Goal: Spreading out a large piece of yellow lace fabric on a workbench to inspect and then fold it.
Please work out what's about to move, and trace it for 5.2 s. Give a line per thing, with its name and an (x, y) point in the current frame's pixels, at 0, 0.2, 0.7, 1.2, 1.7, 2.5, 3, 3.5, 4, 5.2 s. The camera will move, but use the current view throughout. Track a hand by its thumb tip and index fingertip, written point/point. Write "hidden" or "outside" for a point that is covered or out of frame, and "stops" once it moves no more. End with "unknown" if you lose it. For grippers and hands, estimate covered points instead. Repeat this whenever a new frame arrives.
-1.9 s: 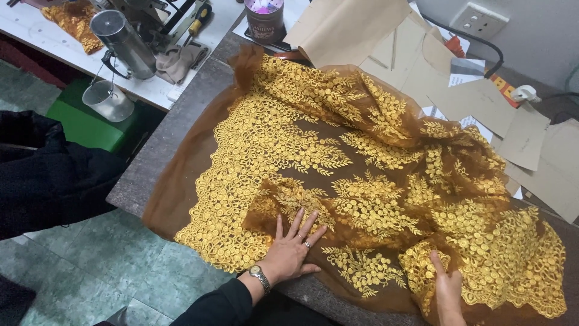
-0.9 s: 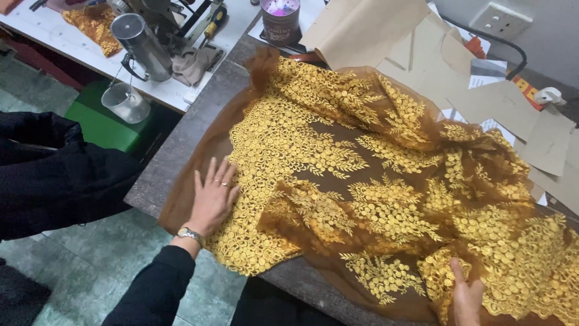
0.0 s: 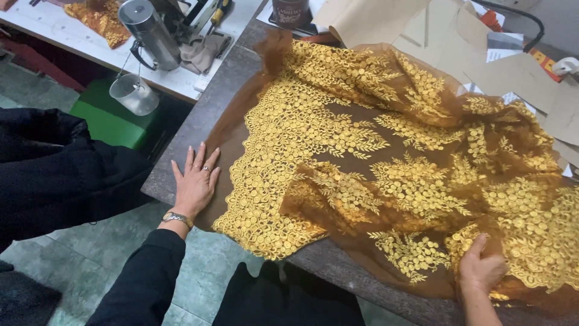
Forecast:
left hand: (218, 168)/(219, 150) (216, 169)/(217, 150) (216, 178)/(226, 165) (220, 175)/(226, 161) stops

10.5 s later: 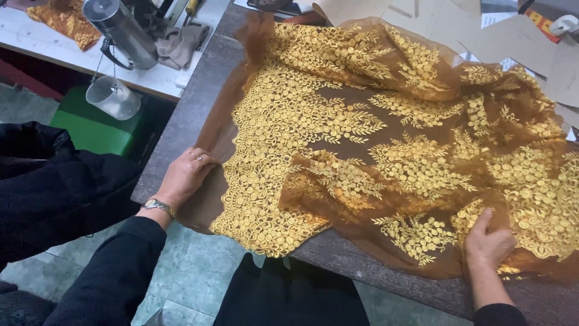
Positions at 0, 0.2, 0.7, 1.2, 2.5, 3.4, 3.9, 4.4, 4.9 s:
left hand: (213, 165)/(215, 164) (214, 163)/(217, 155) (185, 149)/(183, 152) (190, 159)/(183, 162) (176, 146)/(178, 152) (199, 154)/(188, 153) (211, 158)/(213, 129) (213, 162)/(217, 153) (214, 160)/(217, 158)

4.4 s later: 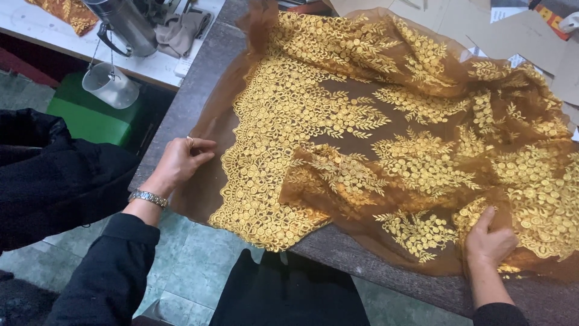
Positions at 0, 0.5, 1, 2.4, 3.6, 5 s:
left hand: (213, 155)/(218, 146) (215, 154)/(217, 151) (220, 156)/(216, 153) (221, 156)/(222, 149) (206, 155)/(207, 140) (268, 166)/(264, 139)

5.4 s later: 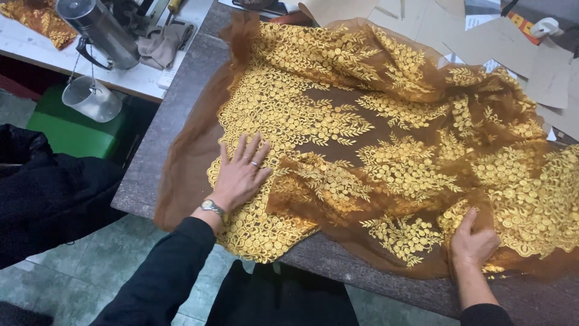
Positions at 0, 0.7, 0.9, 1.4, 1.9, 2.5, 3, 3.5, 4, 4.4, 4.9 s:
brown mesh fabric with yellow lace embroidery: (379, 148) (378, 147) (379, 146) (379, 145) (381, 144) (381, 143) (380, 144) (381, 144) (383, 143) (392, 142) (400, 145)
left hand: (271, 168)/(269, 141) (244, 137)/(238, 115) (216, 122)/(205, 104) (260, 163)/(256, 137) (260, 161)/(256, 135) (260, 161)/(256, 134) stops
right hand: (474, 207)/(466, 234) (475, 208)/(467, 235) (475, 208)/(467, 233) (472, 211)/(471, 226) (468, 210)/(465, 227) (468, 207)/(465, 224) (468, 207)/(465, 225) (468, 206)/(465, 226) (480, 207)/(478, 216) outside outside

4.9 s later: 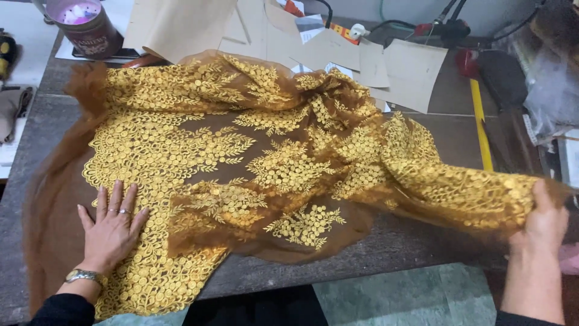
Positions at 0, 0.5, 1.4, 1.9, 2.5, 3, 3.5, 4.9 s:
brown mesh fabric with yellow lace embroidery: (271, 154) (294, 149) (340, 152) (342, 174) (318, 177) (315, 179) stops
left hand: (147, 208)/(134, 182) (292, 203)/(294, 192) (362, 196)/(371, 185) (447, 266)/(449, 251) (307, 249)/(302, 247) (313, 258)/(303, 256) (299, 232)/(279, 242) (303, 226)/(293, 236)
right hand: (537, 181)/(539, 183) outside/(563, 143) unknown

